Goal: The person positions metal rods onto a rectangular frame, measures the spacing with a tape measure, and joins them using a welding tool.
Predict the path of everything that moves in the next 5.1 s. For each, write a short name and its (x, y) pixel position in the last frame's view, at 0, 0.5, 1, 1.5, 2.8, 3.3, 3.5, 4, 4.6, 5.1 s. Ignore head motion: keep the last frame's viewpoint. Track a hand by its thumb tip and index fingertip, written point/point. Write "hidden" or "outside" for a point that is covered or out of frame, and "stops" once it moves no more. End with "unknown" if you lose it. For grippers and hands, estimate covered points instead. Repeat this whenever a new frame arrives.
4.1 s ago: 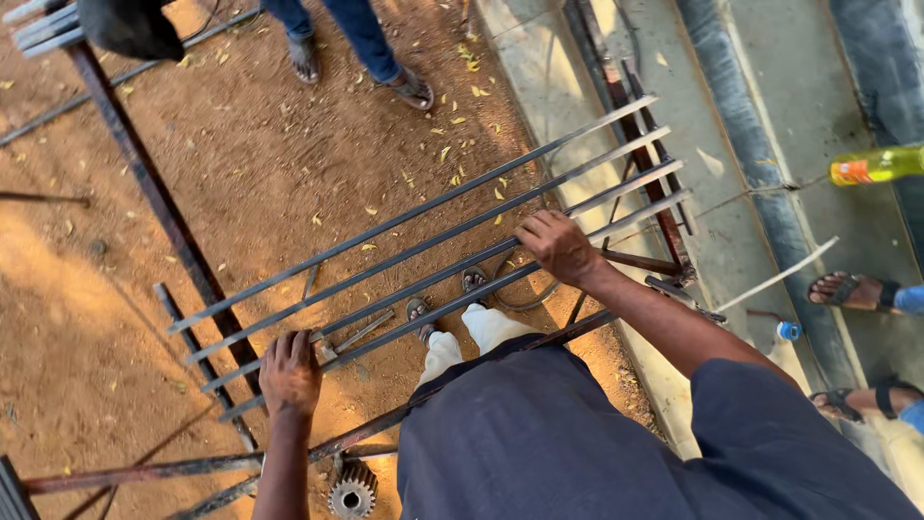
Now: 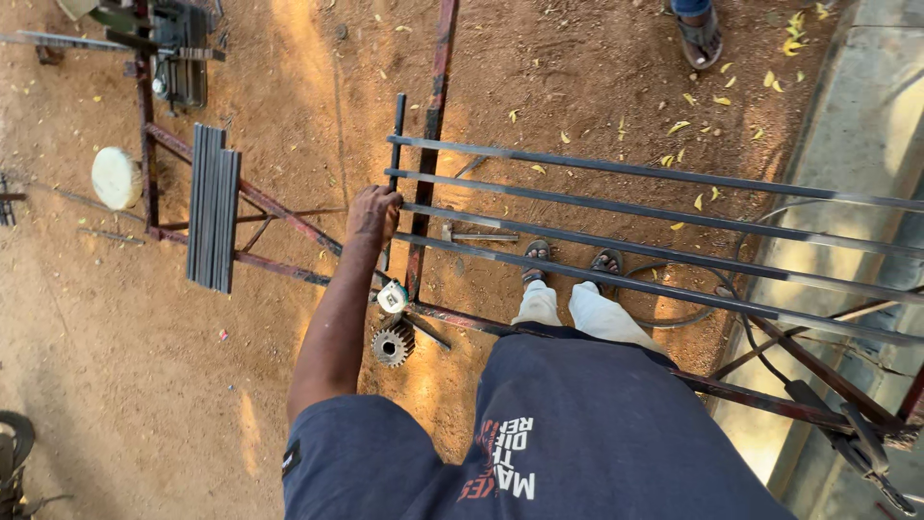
left hand: (392, 203)/(399, 204) (408, 218)/(417, 203) (454, 225)/(461, 214) (453, 225)/(462, 214) (444, 254)/(461, 239) (460, 252)/(470, 241) (463, 247)/(469, 237) (458, 290)/(447, 267) (281, 262)/(253, 260) (240, 235)/(225, 233)

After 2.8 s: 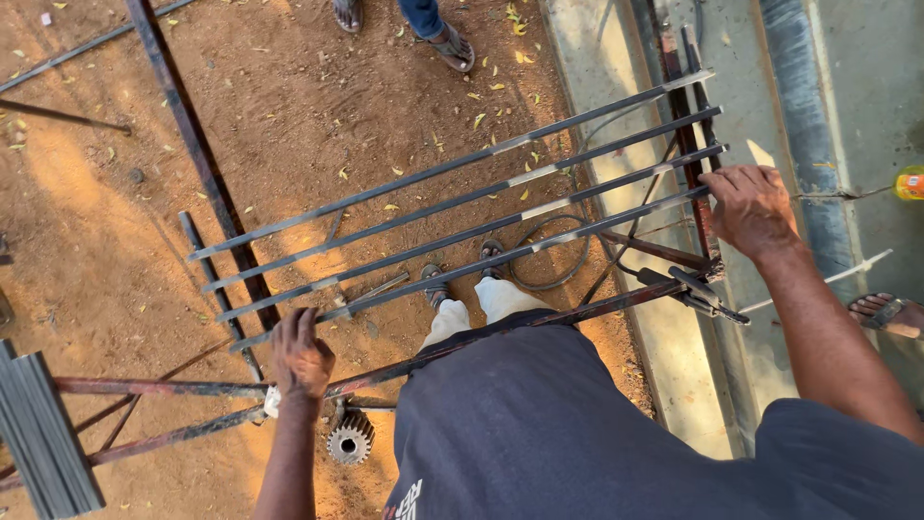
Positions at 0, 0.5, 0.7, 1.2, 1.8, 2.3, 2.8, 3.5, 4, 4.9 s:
green and white tape measure: (273, 402) (273, 402) (273, 402) (273, 402) (273, 402) (274, 398) (293, 397) (354, 364) (440, 331) (449, 317)
short square metal rod: (71, 429) (71, 429) (71, 429) (71, 429) (71, 429) (71, 429) (74, 422) (172, 366) (215, 305) (230, 294)
left hand: (305, 326)/(312, 303) (318, 315)/(322, 300) (321, 309)/(322, 298) (331, 352)/(303, 337) (128, 432)/(91, 450) (81, 431)/(61, 440) (79, 424)/(77, 429) (184, 377)/(177, 365) (218, 316)/(216, 298) (225, 294)/(233, 287)

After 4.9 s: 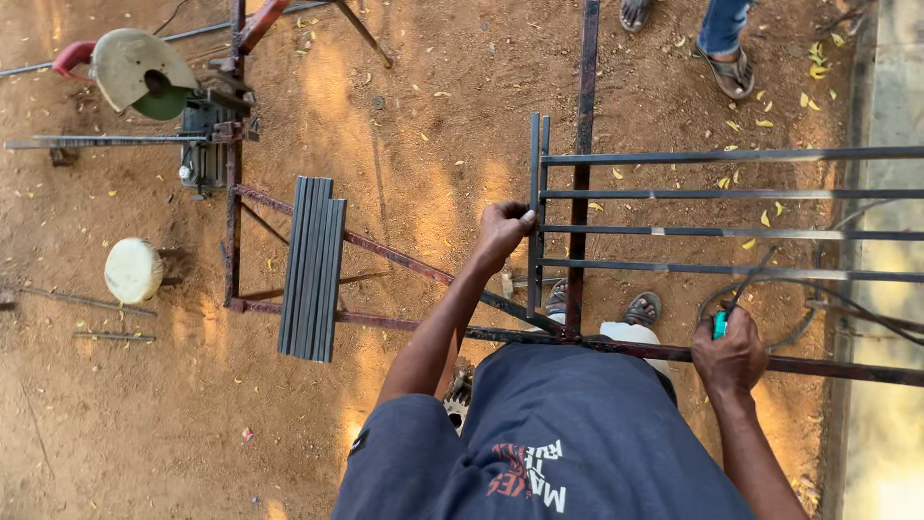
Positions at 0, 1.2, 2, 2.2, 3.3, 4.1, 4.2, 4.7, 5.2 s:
green and white tape measure: (720, 325) (721, 331) (728, 340) (677, 326) (609, 399) (551, 431) (550, 437) (531, 428) (524, 424)
left hand: (533, 213)/(533, 211) (542, 217)/(539, 212) (525, 225)/(520, 224) (564, 271)/(561, 279) (614, 386)/(601, 384) (508, 247)/(506, 242) (520, 252)/(520, 245) (530, 260)/(530, 257) (529, 259)/(528, 256)
right hand: (708, 315)/(725, 319) (713, 322)/(728, 320) (716, 323)/(739, 311) (668, 326)/(712, 286) (594, 409)/(621, 375) (545, 422)/(559, 411) (546, 424)/(560, 413) (521, 418)/(539, 404) (513, 413)/(533, 399)

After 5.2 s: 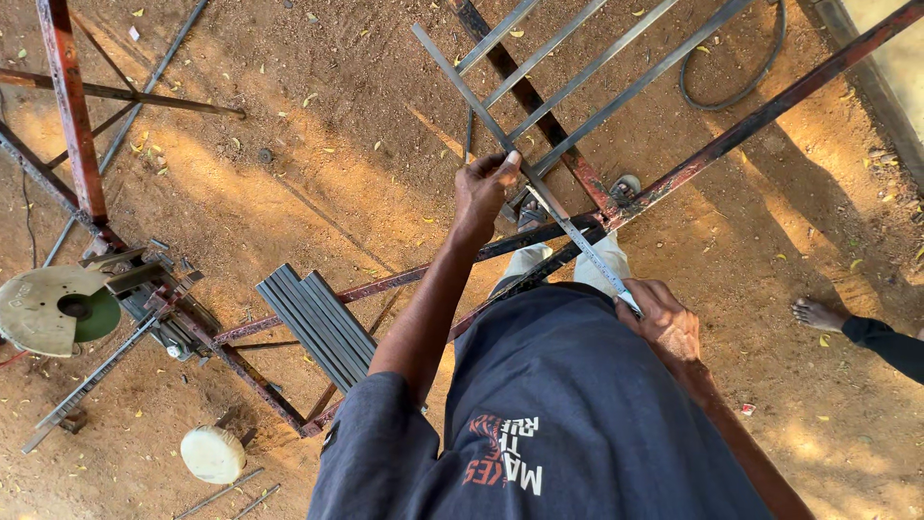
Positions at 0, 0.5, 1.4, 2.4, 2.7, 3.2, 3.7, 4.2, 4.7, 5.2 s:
green and white tape measure: (632, 305) (630, 305) (610, 303) (596, 308) (599, 307) (603, 306) (603, 303) (601, 304) (602, 302) (672, 282)
short square metal rod: (487, 118) (484, 120) (474, 134) (465, 135) (466, 134) (468, 129) (469, 129) (467, 130) (468, 129) (476, 128)
left hand: (518, 159)/(512, 157) (513, 161)/(508, 157) (505, 173)/(498, 167) (493, 173)/(489, 171) (494, 173)/(490, 170) (498, 172)/(492, 166) (498, 171)/(490, 164) (495, 171)/(489, 164) (496, 170)/(489, 164) (504, 197)/(502, 180)
right hand: (619, 305)/(625, 278) (617, 305)/(625, 281) (599, 307)/(607, 284) (586, 312)/(598, 286) (588, 312)/(600, 286) (591, 310)/(601, 284) (592, 309)/(602, 283) (589, 309)/(599, 283) (591, 308)/(599, 282) (654, 278)/(674, 251)

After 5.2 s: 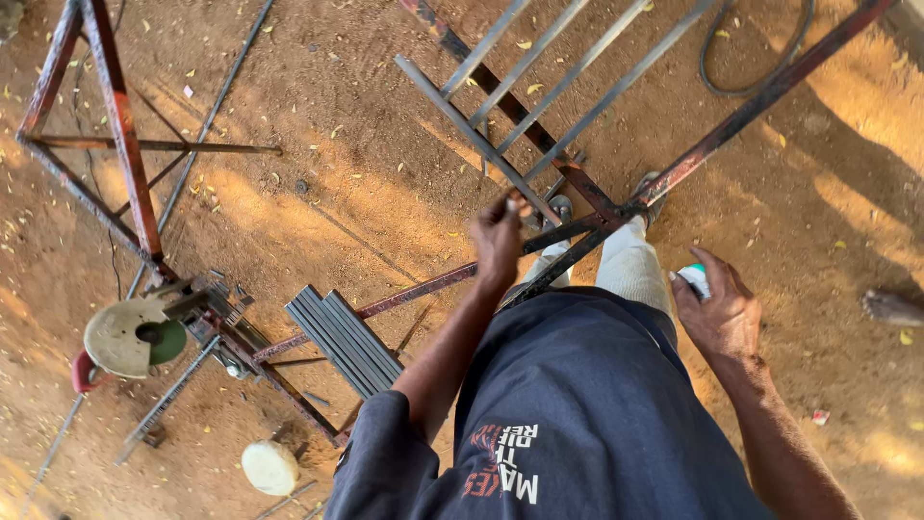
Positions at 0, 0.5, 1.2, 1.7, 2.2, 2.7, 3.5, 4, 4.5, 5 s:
green and white tape measure: (694, 280) (629, 258) (593, 230) (592, 229) (591, 230) (598, 226) (602, 48) outside outside (471, 6)
short square metal rod: (479, 142) (481, 136) (483, 135) (482, 135) (482, 137) (485, 133) (489, 113) (493, 97) (483, 90) (485, 94)
left hand: (513, 206)/(511, 190) (531, 205)/(523, 180) (534, 205)/(533, 179) (533, 201)/(533, 179) (535, 210)/(528, 178) (538, 199)/(528, 175) (505, 135)/(484, 135) (563, 172)/(546, 169) (560, 170)/(549, 163) (560, 170)/(550, 162)
right hand: (675, 277)/(694, 247) (602, 257)/(619, 258) (563, 223)/(567, 221) (564, 223)/(568, 220) (563, 224)/(568, 222) (567, 219)/(571, 213) (560, 32)/(564, 32) outside (427, 6)/(421, 7) (433, 16)/(426, 12)

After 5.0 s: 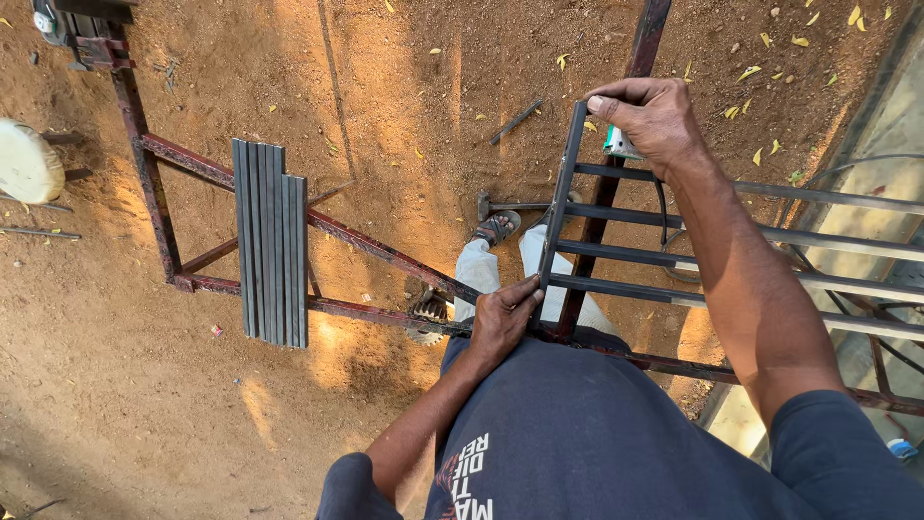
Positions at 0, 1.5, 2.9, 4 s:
green and white tape measure: (622, 143) (623, 139) (653, 156) (446, 317)
left hand: (540, 295)/(540, 277) (538, 294)/(537, 277) (535, 287)/(537, 269) (477, 291)/(463, 269)
right hand: (595, 110)/(595, 97) (593, 107)/(590, 94) (634, 106)/(632, 101) (499, 338)/(512, 276)

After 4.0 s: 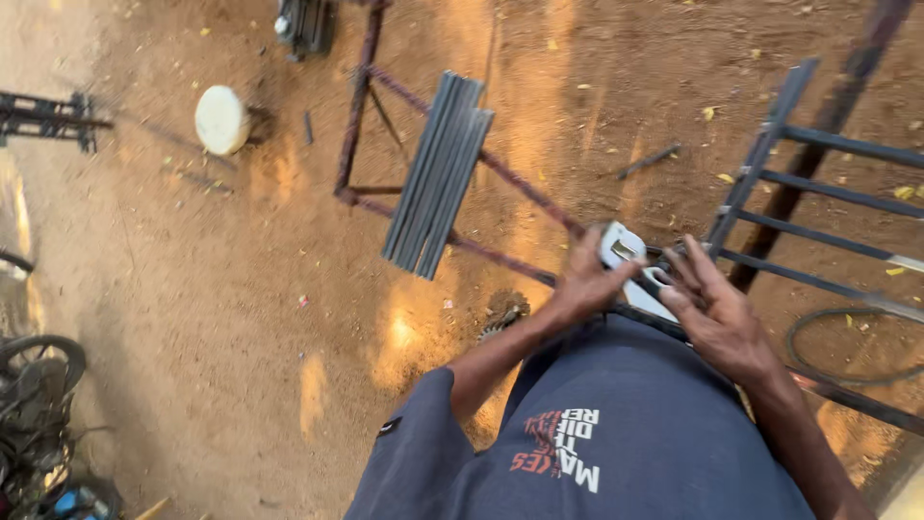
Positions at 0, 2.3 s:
green and white tape measure: (622, 247) (500, 233)
left hand: (636, 256)/(620, 236) (683, 201)/(735, 105)

